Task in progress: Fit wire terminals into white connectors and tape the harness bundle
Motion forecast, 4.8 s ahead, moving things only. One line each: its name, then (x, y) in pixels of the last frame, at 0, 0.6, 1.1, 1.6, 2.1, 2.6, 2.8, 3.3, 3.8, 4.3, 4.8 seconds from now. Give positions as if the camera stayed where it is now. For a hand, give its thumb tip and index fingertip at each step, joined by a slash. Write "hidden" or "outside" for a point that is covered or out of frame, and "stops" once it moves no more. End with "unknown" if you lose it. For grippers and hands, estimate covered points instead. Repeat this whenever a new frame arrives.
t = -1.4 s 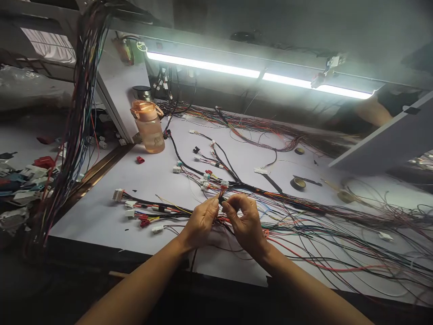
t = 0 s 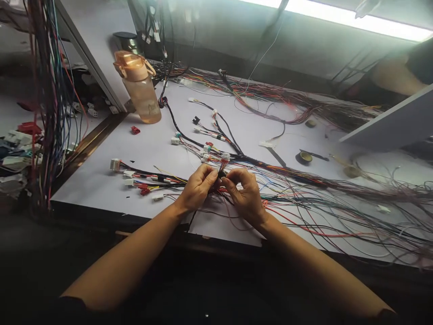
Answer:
black tape roll: (223, 179) (224, 181) (220, 176) (217, 172) (208, 179) (215, 184) (216, 188) (225, 180) (224, 178) (227, 180) (224, 175)
left hand: (219, 172)/(216, 179) (221, 176)/(216, 181) (220, 179)/(217, 184) (224, 181)/(218, 186) (222, 187)/(214, 180) (213, 173)/(216, 169) (224, 175)/(219, 177) (223, 184)/(228, 180) (227, 189)/(225, 192) (223, 182)/(227, 183) (221, 180)/(222, 184)
right hand: (224, 180)/(226, 181) (224, 184)/(227, 179) (229, 187)/(225, 183) (210, 170)/(214, 171) (203, 200)/(211, 192) (219, 197)/(216, 198) (215, 204)/(219, 199) (225, 191)/(227, 189) (210, 173)/(228, 174) (236, 166)/(228, 158) (226, 177)/(217, 170)

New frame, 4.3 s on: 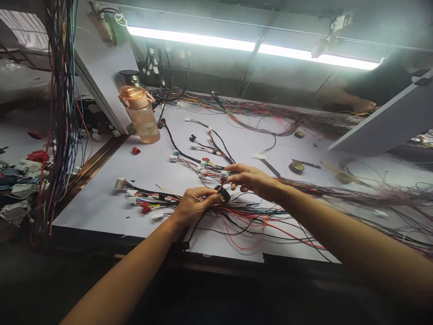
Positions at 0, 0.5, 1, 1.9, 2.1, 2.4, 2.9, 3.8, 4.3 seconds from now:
black tape roll: (224, 194) (221, 190) (223, 192) (214, 187) (215, 187) (214, 189) (218, 192) (219, 195) (209, 182)
multicolored wire harness with white connectors: (217, 205) (216, 201) (209, 196) (207, 198) (207, 198) (209, 197) (212, 201) stops
left hand: (221, 197)/(225, 198) (218, 194)/(220, 198) (213, 178)/(213, 182) (208, 183)/(215, 188) (208, 183)/(214, 187) (210, 185)/(214, 187) (216, 190)/(220, 192) (215, 190)/(208, 189) (216, 190)/(202, 191)
right hand: (232, 180)/(224, 172) (223, 192)/(215, 185) (224, 192)/(223, 193) (209, 185)/(212, 184) (209, 186)/(215, 177) (213, 192)/(212, 182) (218, 175)/(222, 176) (225, 171)/(223, 187) (207, 181)/(206, 177)

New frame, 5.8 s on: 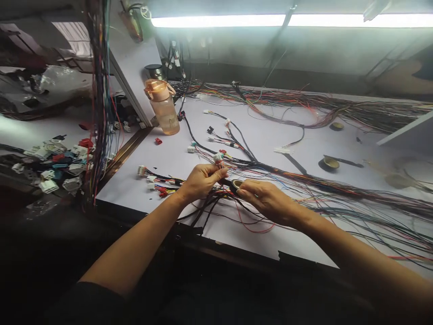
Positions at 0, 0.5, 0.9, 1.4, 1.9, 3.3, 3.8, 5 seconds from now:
black tape roll: (236, 185) hidden hidden hidden (212, 194) (238, 189) (230, 191) hidden
multicolored wire harness with white connectors: (222, 190) (221, 197) (218, 199) (218, 196) (218, 201) (221, 198) (221, 196) (219, 190)
left hand: (232, 171)/(230, 180) (231, 180)/(232, 184) (237, 189)/(239, 187) (234, 176)/(222, 186) (238, 171)/(217, 181) (230, 170)/(227, 180) (234, 183)/(229, 186) (227, 186)/(218, 188)

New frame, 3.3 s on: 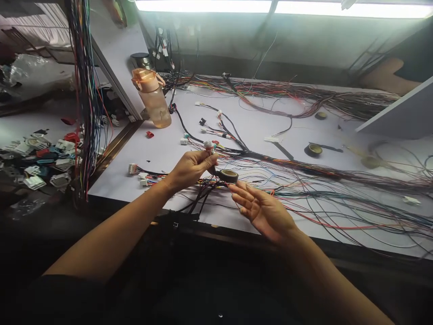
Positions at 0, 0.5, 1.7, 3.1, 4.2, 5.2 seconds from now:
black tape roll: (229, 176) (221, 179) hidden (227, 186) hidden (207, 187)
left hand: (220, 157)/(217, 167) (224, 169)/(220, 173) (218, 172)/(209, 175) (215, 169)/(212, 175) (216, 164)/(212, 168) (220, 164)/(212, 169)
right hand: (245, 186)/(239, 185) (223, 179)/(224, 179) (210, 169)/(212, 171) (233, 189)/(230, 188) (219, 160)/(206, 154) (218, 188)/(210, 179)

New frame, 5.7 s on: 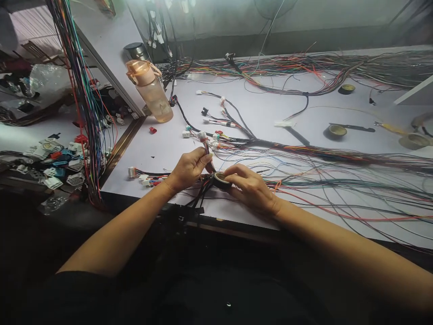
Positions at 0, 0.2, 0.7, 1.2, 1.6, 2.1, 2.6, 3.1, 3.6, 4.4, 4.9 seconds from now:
black tape roll: (223, 181) (229, 173) (228, 172) (225, 171) hidden hidden hidden hidden hidden (266, 118) (270, 119)
multicolored wire harness with white connectors: (210, 181) (211, 179) (211, 180) (213, 179) (214, 179) (216, 180) (215, 179) (217, 181) (221, 184) (224, 183) (221, 187)
left hand: (213, 157)/(211, 166) (209, 157)/(209, 166) (218, 177)/(218, 175) (218, 175)/(216, 174) (218, 175)/(217, 174) (217, 174)/(217, 175) (216, 174)/(217, 175) (217, 176)/(218, 176) (219, 183)/(220, 184) (219, 181)/(224, 169) (220, 182)/(226, 168)
right hand: (227, 184)/(222, 185) (227, 180)/(228, 178) (228, 175)/(228, 175) (229, 177)/(232, 174) (217, 175)/(222, 179) (217, 184)/(221, 180) (220, 177)/(215, 171) (222, 174)/(225, 176) (221, 160)/(222, 164) (251, 116)/(251, 112) (223, 188)/(220, 183)

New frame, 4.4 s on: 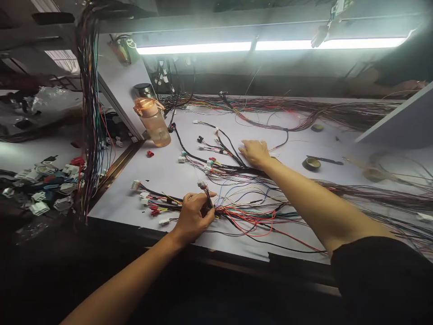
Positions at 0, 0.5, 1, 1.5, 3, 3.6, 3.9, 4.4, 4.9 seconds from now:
multicolored wire harness with white connectors: (216, 210) (214, 215) (212, 209) (211, 212) (205, 210) stops
left hand: (212, 208)/(216, 196) (212, 209)/(219, 195) (211, 208)/(212, 208) (207, 216)/(208, 203) (207, 197)/(210, 196) (197, 189)/(194, 188) (189, 200)/(185, 201) (202, 222)/(200, 198) (192, 235)/(164, 202)
right hand: (242, 146)/(242, 143) (216, 216)/(213, 210) (214, 211)/(211, 207) (215, 210)/(212, 207) (205, 212)/(203, 207) (205, 209)/(203, 210) (206, 211)/(203, 207) (206, 214)/(200, 209) (207, 215)/(201, 206)

